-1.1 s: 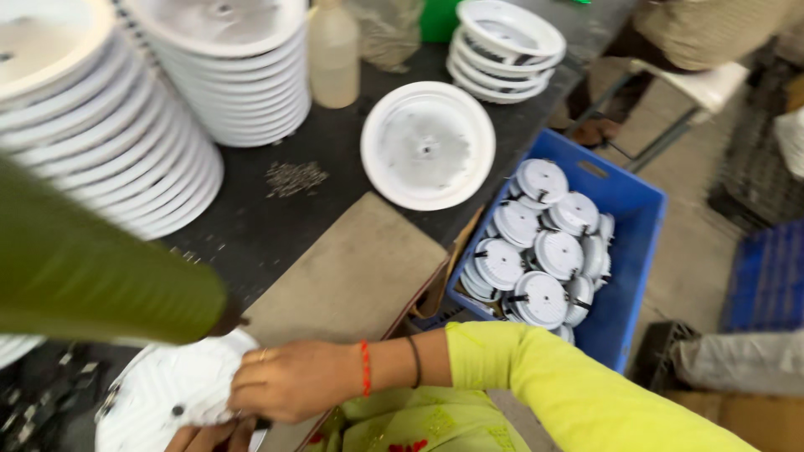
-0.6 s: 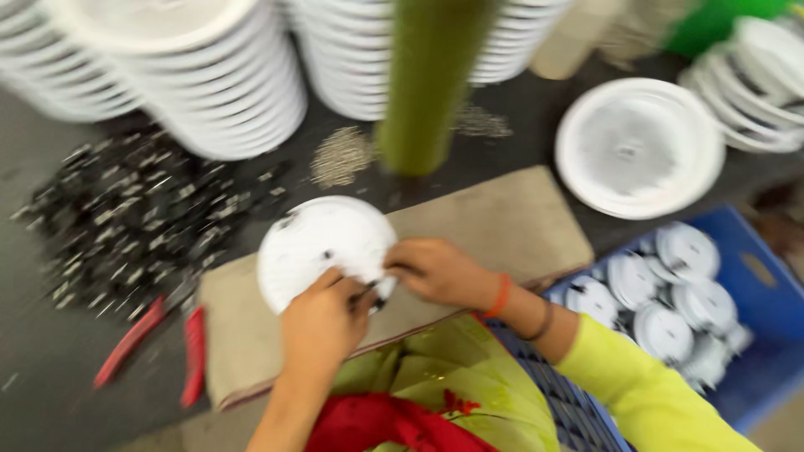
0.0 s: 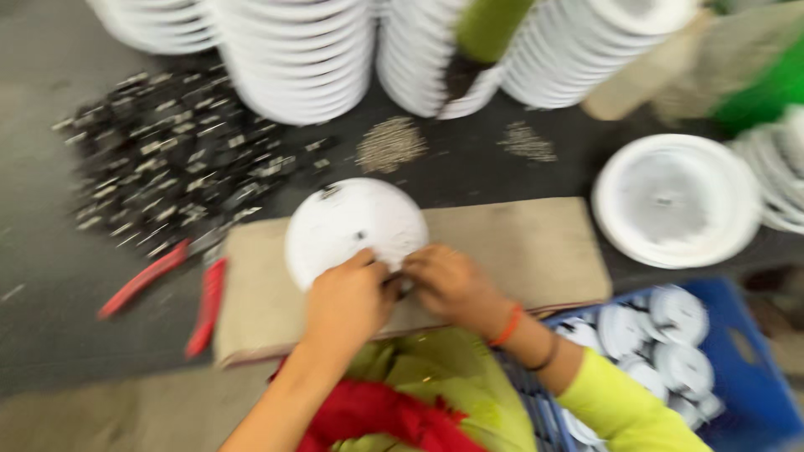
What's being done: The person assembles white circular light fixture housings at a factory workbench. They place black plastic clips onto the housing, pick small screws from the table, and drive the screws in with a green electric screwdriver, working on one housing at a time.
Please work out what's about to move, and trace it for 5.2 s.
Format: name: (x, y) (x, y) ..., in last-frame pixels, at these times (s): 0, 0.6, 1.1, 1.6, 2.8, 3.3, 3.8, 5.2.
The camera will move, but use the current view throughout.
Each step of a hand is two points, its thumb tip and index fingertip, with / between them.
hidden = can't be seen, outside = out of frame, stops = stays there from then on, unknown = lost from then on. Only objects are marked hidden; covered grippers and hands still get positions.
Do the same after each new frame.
green electric screwdriver: (490, 28) (500, 87) (597, 174) (603, 197) (594, 239) (602, 249) (586, 196) (538, 15)
white circular light housing: (358, 236) (347, 238) (365, 233) (370, 232) (376, 232) (384, 240) (373, 234) (366, 238)
black plastic clip: (397, 284) (385, 291) (408, 277) (415, 271) hidden hidden (410, 278) (410, 278)
left hand: (394, 284)/(382, 283) (384, 287)/(375, 285) (408, 277)/(395, 279) (418, 278)/(405, 277) (422, 279)/(422, 283) (432, 294)/(430, 296) (421, 297)/(392, 232) (420, 287)/(376, 235)
right hand: (419, 283)/(406, 267) (551, 93)/(598, 35) (523, 197)/(531, 166) (532, 216)/(543, 183) (612, 253)/(608, 248) (607, 252)/(587, 194) (557, 217)/(533, 172) (436, 212)/(434, 201)

